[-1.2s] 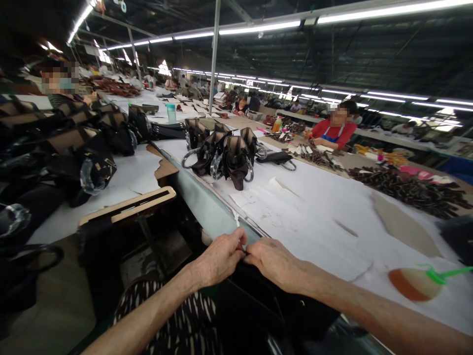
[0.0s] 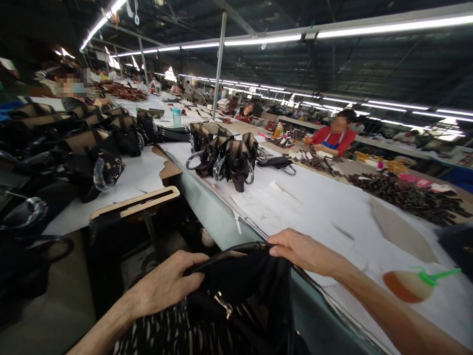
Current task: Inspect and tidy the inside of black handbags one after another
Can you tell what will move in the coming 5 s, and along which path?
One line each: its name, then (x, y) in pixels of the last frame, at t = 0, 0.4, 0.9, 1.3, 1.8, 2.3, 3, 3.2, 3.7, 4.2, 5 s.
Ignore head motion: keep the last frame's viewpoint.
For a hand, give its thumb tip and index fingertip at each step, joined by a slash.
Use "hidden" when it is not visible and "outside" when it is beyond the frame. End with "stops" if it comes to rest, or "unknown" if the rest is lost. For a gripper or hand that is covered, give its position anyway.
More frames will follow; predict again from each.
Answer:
left hand: (204, 277)/(211, 282) (202, 279)/(220, 255) (210, 283)/(228, 264) (208, 270)/(221, 260) (212, 256)/(213, 270) (209, 255)/(224, 247) (229, 256)/(234, 249) (230, 254)/(233, 252) (237, 253)/(238, 254) (239, 252)/(236, 257) (240, 255)/(239, 261)
right hand: (275, 252)/(287, 259) (279, 249)/(290, 251) (272, 249)/(282, 247) unknown

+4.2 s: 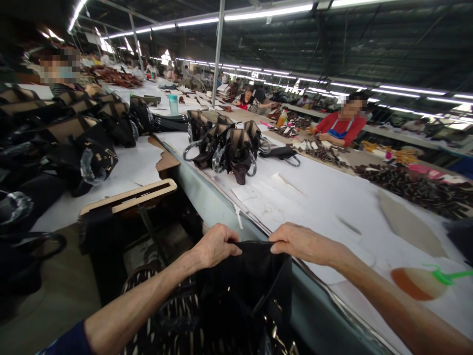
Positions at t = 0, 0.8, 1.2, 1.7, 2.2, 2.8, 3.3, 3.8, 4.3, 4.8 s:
left hand: (240, 252)/(237, 256) (241, 255)/(240, 262) (244, 257)/(240, 262) (240, 262)/(240, 261) unknown
right hand: (277, 250)/(287, 254) (261, 250)/(267, 254) (256, 250)/(265, 258) (251, 251)/(263, 256) (251, 251)/(264, 255) (248, 254)/(253, 262) (248, 245)/(258, 250) (243, 248)/(247, 254) (239, 249)/(251, 256) (265, 245)/(276, 251)

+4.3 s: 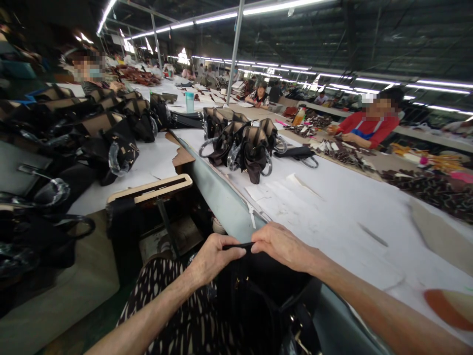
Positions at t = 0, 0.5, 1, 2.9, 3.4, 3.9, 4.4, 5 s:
black handbag: (266, 299) (258, 296) (255, 296) (264, 238) (248, 259) (277, 309) (267, 307) (275, 307)
left hand: (244, 252)/(245, 258) (242, 248)/(241, 259) (238, 254)/(235, 268) (213, 237)/(212, 218) (206, 266)/(224, 252) (225, 269)/(244, 264) (231, 288)/(239, 250) (250, 291)/(248, 288)
right hand: (254, 248)/(267, 256) (282, 247)/(294, 254) (295, 249)/(313, 258) (301, 206)/(292, 202) unknown

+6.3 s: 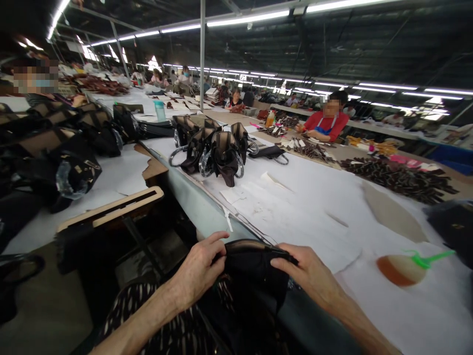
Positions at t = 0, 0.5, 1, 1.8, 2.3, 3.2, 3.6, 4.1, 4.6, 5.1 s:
black handbag: (248, 294) (249, 291) (247, 287) (246, 285) (250, 282) stops
left hand: (220, 257)/(224, 265) (230, 252)/(236, 258) (230, 248)/(230, 255) (231, 247)/(228, 254) (235, 241)/(243, 233) (252, 243)/(253, 246) (252, 239)/(250, 247) (246, 252)/(248, 230) (229, 261)/(229, 236) (223, 241)/(233, 236)
right hand: (274, 258)/(279, 269) (274, 256)/(278, 265) (272, 254)/(277, 262) (273, 243)/(269, 246) (273, 241)/(269, 247) (272, 243)/(271, 250) (272, 242)/(267, 242) (261, 237)/(263, 248) (260, 233)/(262, 245) (258, 234)/(259, 243)

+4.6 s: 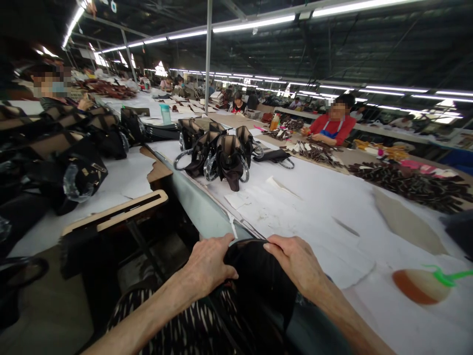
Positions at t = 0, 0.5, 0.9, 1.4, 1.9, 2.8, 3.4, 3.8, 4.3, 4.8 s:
left hand: (235, 272)/(235, 244) (229, 250)/(239, 245) (237, 251)/(238, 255) (236, 248)/(237, 255) (240, 258)/(241, 269) (235, 248)/(236, 255) (235, 245)/(234, 252) (232, 246)/(233, 252) (235, 248)/(238, 257) (233, 245)/(239, 240)
right hand: (268, 243)/(269, 255) (265, 243)/(266, 253) (266, 243)/(267, 253) (265, 245)/(265, 247) (261, 246)/(263, 251) (256, 240)/(263, 248) (258, 246)/(260, 243) (256, 238)/(262, 248) stops

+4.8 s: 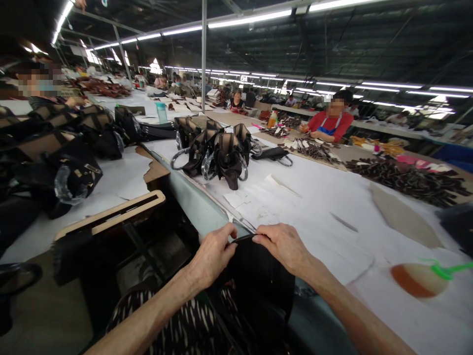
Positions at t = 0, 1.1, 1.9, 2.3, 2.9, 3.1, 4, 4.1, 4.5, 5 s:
left hand: (233, 245)/(238, 240) (229, 242)/(233, 251) (234, 242)/(239, 246) (232, 245)/(239, 248) (231, 249)/(236, 254) (230, 250)/(236, 252) (229, 247)/(234, 250) (229, 247)/(234, 250) (228, 247)/(233, 250) (231, 250)/(235, 253)
right hand: (256, 235)/(261, 245) (261, 242)/(251, 232) (246, 239)/(243, 250) (244, 245)/(241, 254) (241, 246)/(237, 254) (240, 246)/(238, 255) (236, 265)/(225, 259) (236, 264)/(225, 259) (239, 269)/(229, 266) (237, 265)/(226, 262)

